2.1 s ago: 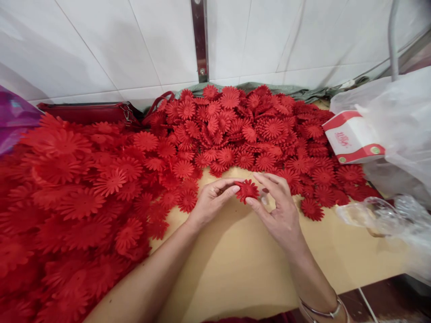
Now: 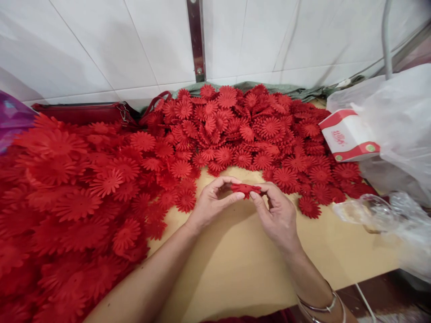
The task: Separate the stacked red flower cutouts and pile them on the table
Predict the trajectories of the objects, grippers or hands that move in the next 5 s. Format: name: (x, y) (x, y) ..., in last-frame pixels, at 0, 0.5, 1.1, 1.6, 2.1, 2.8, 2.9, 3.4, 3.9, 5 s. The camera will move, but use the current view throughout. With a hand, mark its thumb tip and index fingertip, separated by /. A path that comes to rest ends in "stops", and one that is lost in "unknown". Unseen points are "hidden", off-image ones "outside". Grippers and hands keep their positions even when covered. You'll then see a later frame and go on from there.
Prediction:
stack of red flower cutouts: (246, 189) (225, 176) (239, 188) (243, 192) (240, 185) (244, 191) (246, 192) (245, 187) (243, 187) (234, 176)
small white tissue wad: (258, 196) (258, 196) (251, 188) (251, 187) (260, 193) hidden hidden hidden hidden (261, 193)
left hand: (244, 195)/(240, 186) (227, 177)/(223, 173) (242, 192)/(240, 186) (246, 197)/(245, 189) (243, 191)/(234, 179) (246, 197)/(240, 191) (246, 198)/(241, 191) (246, 195)/(237, 183) (245, 193)/(241, 194) (231, 181)/(231, 179)
right hand: (253, 193)/(251, 192) (260, 190)/(261, 184) (257, 192)/(255, 187) (259, 191)/(252, 183) (265, 190)/(258, 183) (249, 195)/(248, 192) (249, 195)/(248, 192) (250, 193)/(250, 187) (247, 194)/(248, 187) (268, 185)/(268, 181)

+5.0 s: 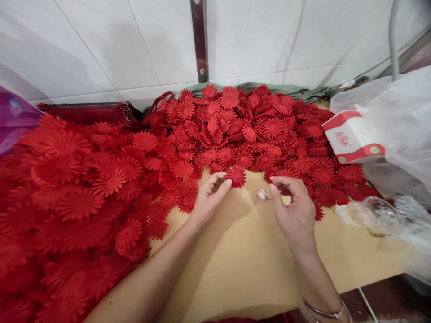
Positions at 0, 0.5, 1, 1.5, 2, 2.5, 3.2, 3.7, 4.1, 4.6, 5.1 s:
stack of red flower cutouts: (235, 177) (241, 188) (240, 193) (237, 186) (235, 184) (234, 184) (227, 180) (206, 209) (206, 208) (209, 209) (203, 212)
small white tissue wad: (263, 194) (264, 184) (249, 187) (265, 183) (257, 186) (233, 193) (259, 200) (221, 201) (203, 216) (217, 203) (247, 192)
left hand: (232, 181)/(232, 180) (238, 186)/(234, 172) (241, 189)/(234, 174) (235, 183)/(229, 174) (231, 181)/(220, 181) (230, 181)/(216, 183) (224, 177)/(219, 174) (194, 188)/(219, 194) (206, 193)/(223, 191) (203, 193)/(221, 193) (201, 201)/(213, 192)
right hand: (270, 187)/(270, 182) (265, 190)/(265, 185) (254, 193)/(252, 188) (266, 189)/(266, 185) (257, 192)/(254, 187) (237, 202)/(230, 199) (260, 199)/(258, 199) (223, 206)/(218, 201) (210, 219)/(200, 217) (219, 209)/(208, 206) (247, 195)/(243, 189)

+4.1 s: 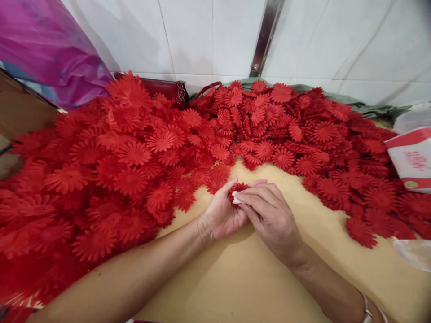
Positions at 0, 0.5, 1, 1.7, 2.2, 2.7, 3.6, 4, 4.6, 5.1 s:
stack of red flower cutouts: (238, 193) (240, 195) (236, 193) (261, 192) (270, 194) (263, 188) (262, 189) (262, 192) (261, 185) (266, 191)
small white tissue wad: (236, 197) (255, 188) (285, 188) hidden hidden hidden hidden hidden hidden hidden
left hand: (241, 177)/(260, 179) (236, 178)/(259, 180) (237, 182)/(251, 177) (254, 183)/(254, 178) (264, 194)/(265, 183) (259, 192)/(260, 182) (258, 191)/(262, 186) (257, 193)/(262, 190) (258, 190)/(256, 174) (257, 192)/(260, 176)
right hand: (243, 202)/(234, 197) (255, 196)/(246, 187) (284, 193)/(280, 184) (252, 202)/(255, 175) (264, 194)/(259, 187) (265, 198)/(258, 177) (272, 193)/(263, 179) (267, 196)/(264, 189) (265, 192)/(266, 180) (263, 197)/(262, 187)

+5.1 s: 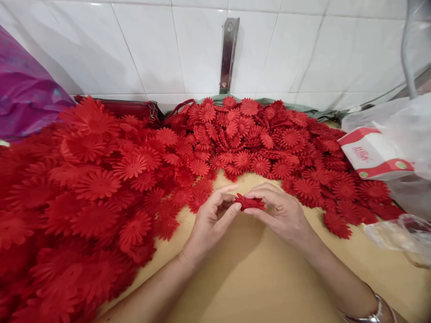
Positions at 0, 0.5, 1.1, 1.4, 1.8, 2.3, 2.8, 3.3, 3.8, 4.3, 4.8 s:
stack of red flower cutouts: (249, 203) (250, 202) (243, 203) (246, 205) (243, 197) (240, 197) (239, 201) (243, 202) (242, 202) (250, 201) (241, 206)
left hand: (240, 206)/(241, 189) (244, 209)/(246, 194) (238, 203)/(239, 192) (240, 204)/(243, 202) (241, 200)/(244, 202) (244, 204)/(248, 208) (244, 206)/(247, 207) (246, 209)/(251, 208) (244, 207)/(244, 207) (242, 204)/(250, 204) (245, 208)/(240, 210)
right hand: (246, 210)/(244, 199) (247, 206)/(246, 203) (249, 207)/(237, 200) (246, 211)/(244, 212) (247, 207)/(244, 194) (249, 204)/(246, 194) (247, 206)/(242, 199) (252, 203)/(245, 202) (249, 204)/(247, 201) (254, 198)/(252, 201) (247, 202)/(246, 206)

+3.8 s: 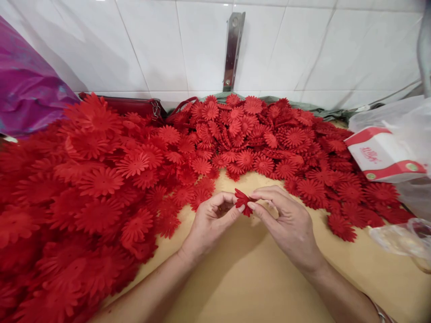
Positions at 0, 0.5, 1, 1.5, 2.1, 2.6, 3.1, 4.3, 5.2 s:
stack of red flower cutouts: (244, 202) (252, 201) (243, 206) (237, 203) (228, 194) (276, 261) (241, 207) (231, 198) (241, 207)
red flower cutout: hidden hidden hidden (258, 190) (262, 190) (237, 218) hidden hidden hidden
left hand: (246, 207)/(246, 207) (244, 203)/(252, 204) (248, 208)/(242, 209) (240, 206)/(236, 207) (226, 196)/(226, 200) (267, 267)/(271, 268) (249, 208)/(243, 209) (232, 198)/(236, 200) (247, 208)/(247, 207)
right hand: (252, 204)/(249, 200) (257, 198)/(254, 201) (249, 202)/(249, 206) (265, 190)/(263, 192) (265, 188)/(265, 185) (262, 201)/(250, 187) (250, 207)/(246, 199) (278, 186)/(277, 187) (252, 206)/(248, 200)

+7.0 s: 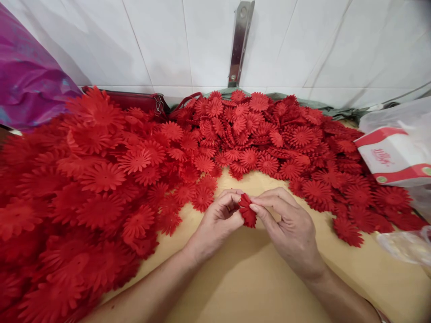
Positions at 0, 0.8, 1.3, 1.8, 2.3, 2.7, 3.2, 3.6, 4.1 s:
stack of red flower cutouts: (247, 210) (242, 203) (249, 199) (246, 198) (245, 198) (241, 198) (245, 198) (249, 199) (250, 201)
left hand: (255, 213)/(250, 213) (249, 206)/(248, 205) (243, 201)/(250, 209) (248, 201)/(251, 204) (245, 202)/(246, 206) (246, 201)/(237, 208) (252, 204)/(248, 207) (253, 208)/(250, 202) (245, 200)/(251, 202)
right hand: (254, 205)/(249, 204) (248, 210)/(248, 205) (252, 207)/(255, 207) (249, 207)/(257, 203) (251, 207)/(247, 209) (249, 207)/(249, 197) (252, 205)/(250, 203) (256, 201)/(255, 206) (261, 201)/(258, 208)

